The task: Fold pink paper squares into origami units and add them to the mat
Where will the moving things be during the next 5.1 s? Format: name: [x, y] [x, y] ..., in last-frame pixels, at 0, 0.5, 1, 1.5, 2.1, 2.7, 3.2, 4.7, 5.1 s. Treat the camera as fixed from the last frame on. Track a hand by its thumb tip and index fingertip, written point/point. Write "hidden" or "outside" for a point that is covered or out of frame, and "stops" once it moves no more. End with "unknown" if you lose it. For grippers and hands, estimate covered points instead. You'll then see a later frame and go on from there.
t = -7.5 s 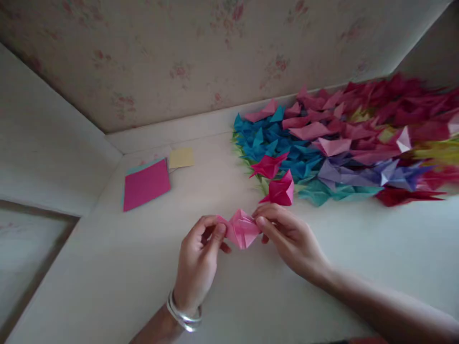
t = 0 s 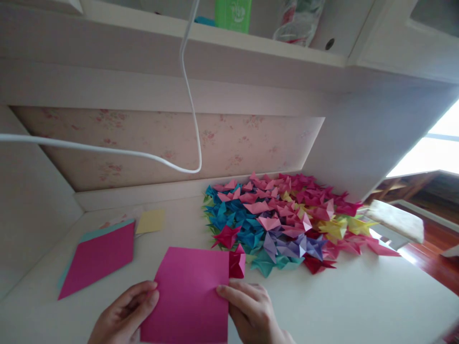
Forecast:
magenta paper sheet: [189, 294] [186, 313] [198, 281] [196, 288] [194, 323] [194, 330] [192, 324] [201, 308] [201, 308]
left hand: [154, 296]/[152, 286] [157, 320]/[158, 298] [166, 316]/[171, 312] [168, 313]/[172, 321] [182, 312]/[190, 295] [188, 315]/[199, 292] [182, 312]/[194, 292] [183, 314]/[192, 287] [182, 314]/[191, 285]
right hand: [227, 298]/[217, 291] [224, 301]/[212, 302] [226, 283]/[225, 302] [224, 285]/[225, 297] [219, 288]/[218, 279] [215, 287]/[215, 270] [215, 283]/[214, 278] [215, 283]/[208, 300] [207, 293]/[200, 316]

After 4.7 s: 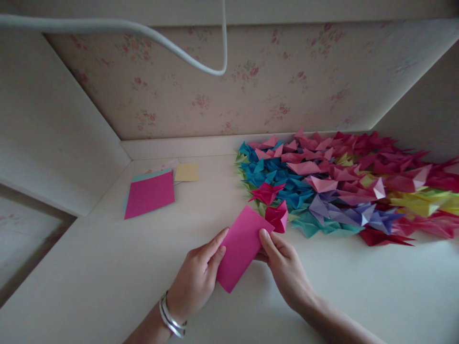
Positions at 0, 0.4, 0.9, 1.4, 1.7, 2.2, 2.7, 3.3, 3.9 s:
magenta paper sheet: [242, 247] [242, 247] [243, 249] [246, 248] [248, 249] [239, 242] [241, 237] [246, 238] [246, 238]
magenta paper sheet: hidden hidden hidden hidden hidden hidden hidden [224, 232] [215, 224]
left hand: [225, 248]/[231, 229] [225, 248]/[230, 228] [224, 248]/[229, 229] [224, 248]/[230, 229] [224, 252]/[229, 236] [216, 244]/[219, 229] [223, 243]/[234, 248] [230, 254]/[225, 263] [201, 227]/[196, 216]
right hand: [259, 230]/[249, 243] [249, 237]/[241, 254] [243, 245]/[234, 266] [235, 262]/[233, 281] [230, 278]/[228, 295] [238, 264]/[232, 257] [246, 243]/[242, 249] [247, 243]/[245, 252] [251, 239]/[247, 248]

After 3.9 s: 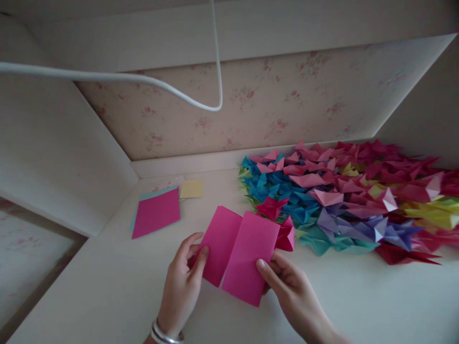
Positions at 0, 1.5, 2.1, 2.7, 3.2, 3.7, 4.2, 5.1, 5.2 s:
magenta paper sheet: [251, 258] [242, 271] [247, 278] [248, 256] [247, 257] [248, 259] [253, 268] [249, 261] [248, 258]
magenta paper sheet: [219, 244] [154, 212] stops
left hand: [206, 246]/[201, 234] [230, 256]/[228, 249] [231, 275]/[236, 263] [243, 275]/[245, 272] [240, 269]/[223, 240] [247, 273]/[248, 280] [252, 282]/[249, 305] [249, 275]/[247, 297] [249, 273]/[246, 297]
right hand: [257, 259]/[253, 269] [260, 260]/[249, 256] [265, 279]/[253, 268] [262, 269]/[257, 280] [263, 258]/[265, 256] [264, 256]/[260, 264] [263, 256]/[265, 281] [251, 269]/[253, 286] [255, 263]/[253, 285]

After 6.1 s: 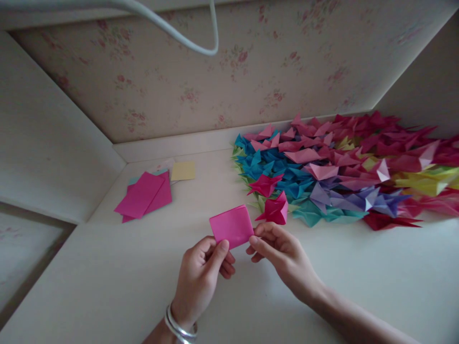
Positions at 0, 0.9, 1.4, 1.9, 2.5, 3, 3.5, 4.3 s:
magenta paper sheet: [232, 226] [233, 228] [238, 232] [231, 227] [248, 220] [233, 232] [247, 237] [220, 227]
left hand: [228, 241]/[230, 259] [231, 241]/[233, 261] [236, 246]/[236, 265] [228, 239]/[229, 259] [228, 245]/[226, 240] [234, 251]/[242, 228] [241, 257]/[243, 230] [217, 233]/[213, 228]
right hand: [252, 238]/[254, 241] [254, 237]/[253, 233] [241, 249]/[239, 239] [254, 228]/[245, 234] [258, 229]/[254, 236] [246, 251]/[237, 232] [259, 246]/[248, 224] [253, 262]/[237, 238]

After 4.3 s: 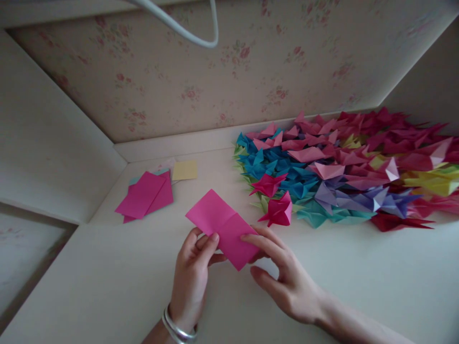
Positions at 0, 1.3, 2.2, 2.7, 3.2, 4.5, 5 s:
magenta paper sheet: [223, 227] [229, 239] [228, 224] stops
left hand: [220, 234]/[215, 229] [228, 243]/[224, 239] [232, 245]/[229, 234] [234, 249]/[238, 245] [226, 245]/[231, 250] [231, 248]/[229, 235] [229, 240]/[202, 214]
right hand: [257, 264]/[241, 239] [252, 264]/[236, 261] [252, 244]/[248, 250] [261, 234]/[258, 241] [252, 247]/[252, 249] [256, 247]/[256, 261] [253, 245]/[258, 235]

